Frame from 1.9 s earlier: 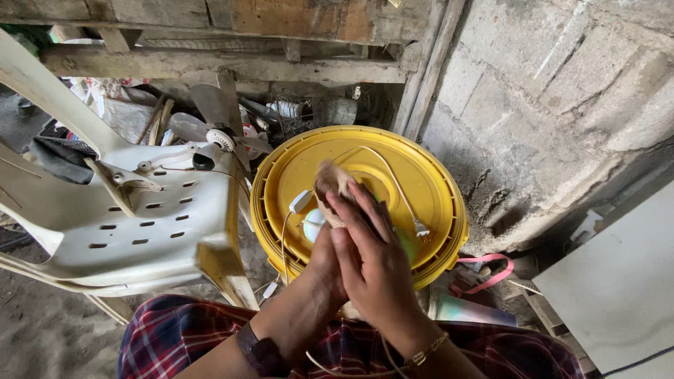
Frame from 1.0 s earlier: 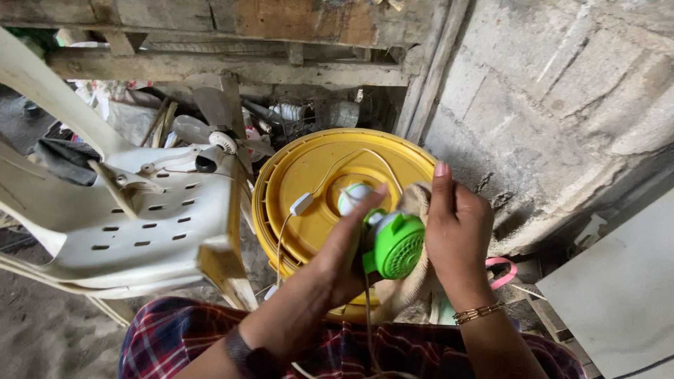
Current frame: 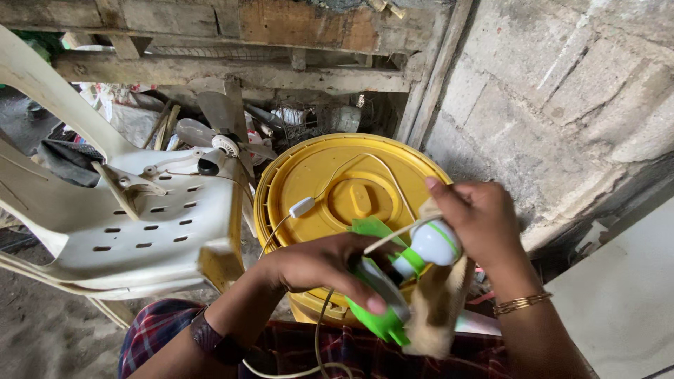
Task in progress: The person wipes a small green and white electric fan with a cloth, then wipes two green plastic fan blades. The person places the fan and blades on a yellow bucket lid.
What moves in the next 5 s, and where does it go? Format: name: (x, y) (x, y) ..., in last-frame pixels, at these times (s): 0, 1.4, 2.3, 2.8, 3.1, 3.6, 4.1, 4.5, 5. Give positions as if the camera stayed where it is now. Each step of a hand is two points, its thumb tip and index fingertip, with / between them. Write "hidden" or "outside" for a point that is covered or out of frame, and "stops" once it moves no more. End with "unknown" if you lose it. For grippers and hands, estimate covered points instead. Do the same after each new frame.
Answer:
small green and white electric fan: (405, 272) (375, 231) (395, 284) (412, 302) (405, 284) (407, 273) (397, 243) (415, 218) (410, 217)
beige cloth: (437, 300) (428, 204) (428, 284) (455, 253) (458, 181) (426, 296) (456, 265) (384, 312) (391, 333)
left hand: (376, 310)/(407, 258) (359, 180)/(395, 200) (407, 239)/(409, 267) (431, 266)/(436, 278) (419, 257)/(410, 265) (429, 268)/(398, 254) (403, 226)/(389, 212) (425, 231)/(399, 180) (424, 234)/(387, 179)
right hand: (432, 185)/(434, 214) (420, 183)/(423, 162) (405, 202)/(418, 219) (476, 159)/(452, 211) (496, 158)/(459, 171) (424, 180)/(429, 220) (471, 183)/(452, 201) (415, 219)/(394, 211) (408, 227)/(399, 242)

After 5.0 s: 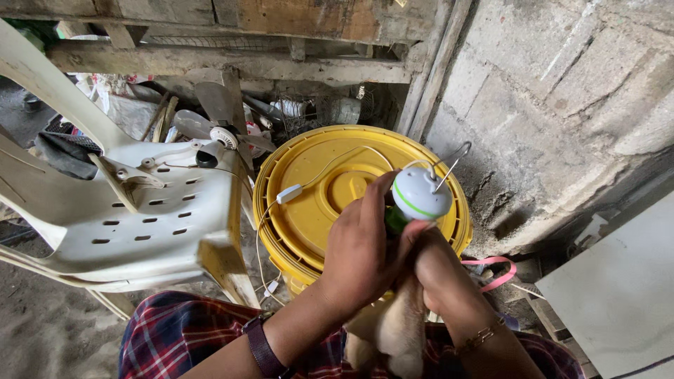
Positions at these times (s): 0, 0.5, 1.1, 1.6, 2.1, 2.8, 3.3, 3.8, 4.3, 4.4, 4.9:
small green and white electric fan: (413, 211) (381, 213) (354, 224) (346, 224) (350, 212) (349, 206) (356, 218) (363, 221) (370, 223) (371, 223) (373, 227)
beige cloth: (392, 326) (415, 308) (399, 277) (378, 259) (390, 278) (395, 286) (403, 289) (406, 288) (415, 290) (417, 287) (422, 292)
left hand: (427, 227)/(389, 171) (406, 201)/(404, 191) (343, 201)/(375, 205) (336, 207)/(375, 215) (348, 186)/(360, 198) (356, 179)/(355, 193) (360, 187)/(363, 201) (378, 200)/(379, 202) (386, 196)/(386, 207) (386, 198)/(390, 209) (386, 200)/(389, 221)
right hand: (410, 221)/(400, 236) (436, 198)/(406, 213) (392, 217)/(393, 206) (375, 228)/(376, 209) (395, 208)/(394, 197) (398, 224)/(397, 209) (397, 229)/(395, 219) (388, 244)/(383, 233) (402, 232)/(397, 223) (404, 237)/(394, 227) (410, 241)/(401, 232)

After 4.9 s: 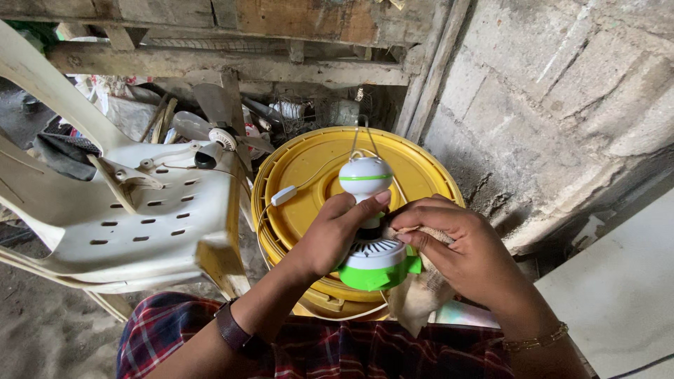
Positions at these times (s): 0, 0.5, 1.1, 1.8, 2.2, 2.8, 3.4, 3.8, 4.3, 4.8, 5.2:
small green and white electric fan: (371, 225) (366, 222) (370, 220) (371, 224) (372, 226) (376, 215) (383, 219) (384, 225) stops
beige cloth: (419, 290) (411, 290) (420, 288) (422, 292) (425, 294) (425, 279) (432, 288) (426, 296) (429, 300) (428, 301) (435, 304)
left hand: (383, 198)/(387, 220) (377, 195)/(382, 209) (382, 187)/(388, 211) (386, 198)/(385, 221) (386, 200)/(385, 225) (373, 181)/(380, 212) (389, 184)/(389, 218) (394, 197)/(388, 223) (398, 201)/(386, 226) (399, 204)/(388, 229) (394, 204)/(386, 233)
right hand: (407, 239)/(398, 230) (408, 232)/(398, 230) (405, 234)/(397, 223) (404, 246)/(392, 235) (406, 249)/(391, 237) (405, 227)/(398, 216) (409, 234)/(400, 226) (394, 242)/(387, 229) (402, 248)/(392, 235) stops

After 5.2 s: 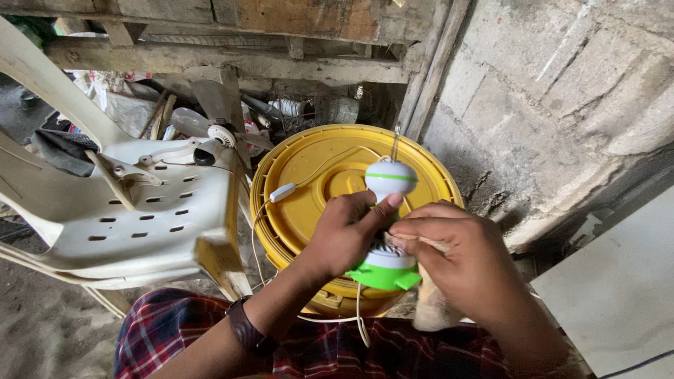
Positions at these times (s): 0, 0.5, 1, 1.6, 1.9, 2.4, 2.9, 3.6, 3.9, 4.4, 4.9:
small green and white electric fan: (385, 226) (389, 224) (386, 228) (380, 230) (380, 233) (371, 223) (352, 202) (408, 181) (364, 175) (371, 171) (391, 167)
beige cloth: (433, 300) (432, 296) (415, 301) (414, 304) (414, 305) (419, 296) (442, 305) (387, 297) (401, 312) (452, 225) (430, 255)
left hand: (393, 201)/(384, 230) (394, 198)/(384, 228) (401, 206)/(381, 228) (393, 208)/(366, 233) (395, 212)/(370, 234) (376, 196)/(374, 225) (332, 165)/(365, 188) (364, 205)/(387, 205) (341, 183)/(367, 176) (324, 164)/(390, 179) (338, 152)/(400, 169)
right hand: (402, 245)/(395, 232) (407, 248)/(395, 234) (396, 248)/(390, 237) (393, 258)/(388, 250) (394, 251)/(391, 237) (400, 246)/(395, 234) (424, 221)/(414, 239) (392, 224)/(417, 204) (388, 259)/(399, 223) (513, 176)/(486, 145) (439, 214)/(428, 194)

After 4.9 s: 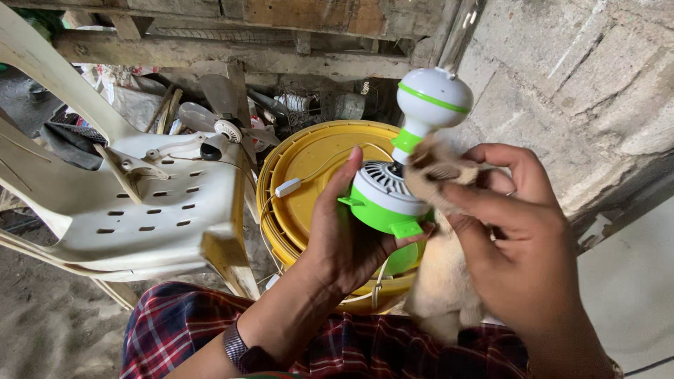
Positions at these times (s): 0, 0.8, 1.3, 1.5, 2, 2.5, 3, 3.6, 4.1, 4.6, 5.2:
small green and white electric fan: (402, 163) (397, 169) (408, 173) (401, 173) (408, 183) (424, 186) (427, 183) (423, 184) (423, 188) (420, 190) (424, 196)
beige cloth: (442, 253) (476, 271) (426, 275) (447, 279) (439, 288) (438, 295) (449, 279) (441, 272) (439, 281) (440, 280) (444, 297)
left hand: (349, 147)/(411, 165) (348, 150)/(391, 169) (358, 153)/(385, 171) (353, 159)/(394, 177) (358, 165)/(416, 185) (371, 170)/(387, 180) (406, 186)/(431, 200) (371, 185)/(422, 211) (370, 185)/(424, 206) (391, 190)/(420, 215) (394, 195)/(424, 217)
right hand: (452, 211)/(441, 191) (490, 194)/(476, 190) (423, 220)/(404, 184) (437, 212)/(423, 184) (442, 209)/(431, 191) (436, 211)/(439, 202) (452, 203)/(442, 199) (439, 211)/(439, 199) (437, 219)/(441, 206) (434, 218)/(433, 207) (440, 205)/(448, 197)

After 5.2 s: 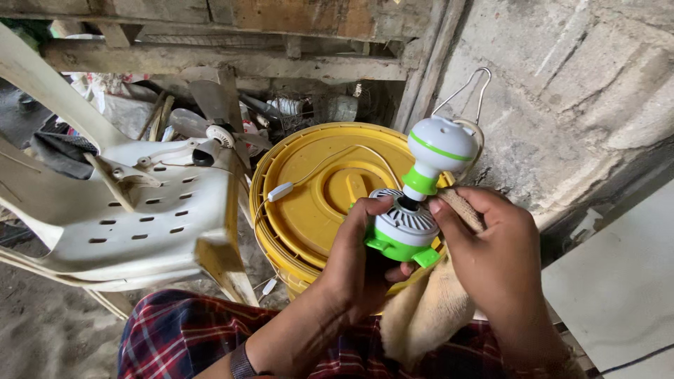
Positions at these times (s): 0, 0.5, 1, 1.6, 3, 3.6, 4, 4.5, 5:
small green and white electric fan: (415, 195) (424, 198) (408, 188) (407, 191) (393, 197) (395, 201) (415, 188) (406, 210) (400, 213)
beige cloth: (437, 295) (446, 293) (430, 296) (431, 290) (422, 281) (428, 285) (416, 295) (419, 291) (435, 292)
left hand: (386, 195)/(416, 216) (393, 201)/(416, 216) (395, 196)/(406, 217) (388, 190)/(403, 212) (371, 201)/(389, 217) (347, 189)/(395, 228) (354, 179)/(393, 183) (387, 215)/(382, 186) (396, 223)/(377, 176)
right hand: (431, 203)/(440, 195) (442, 207)/(446, 202) (420, 219)/(422, 209) (429, 209)/(439, 200) (403, 205)/(404, 200) (412, 219)/(407, 216) (420, 223)/(422, 209) (430, 199)/(428, 192) (434, 203)/(415, 175)

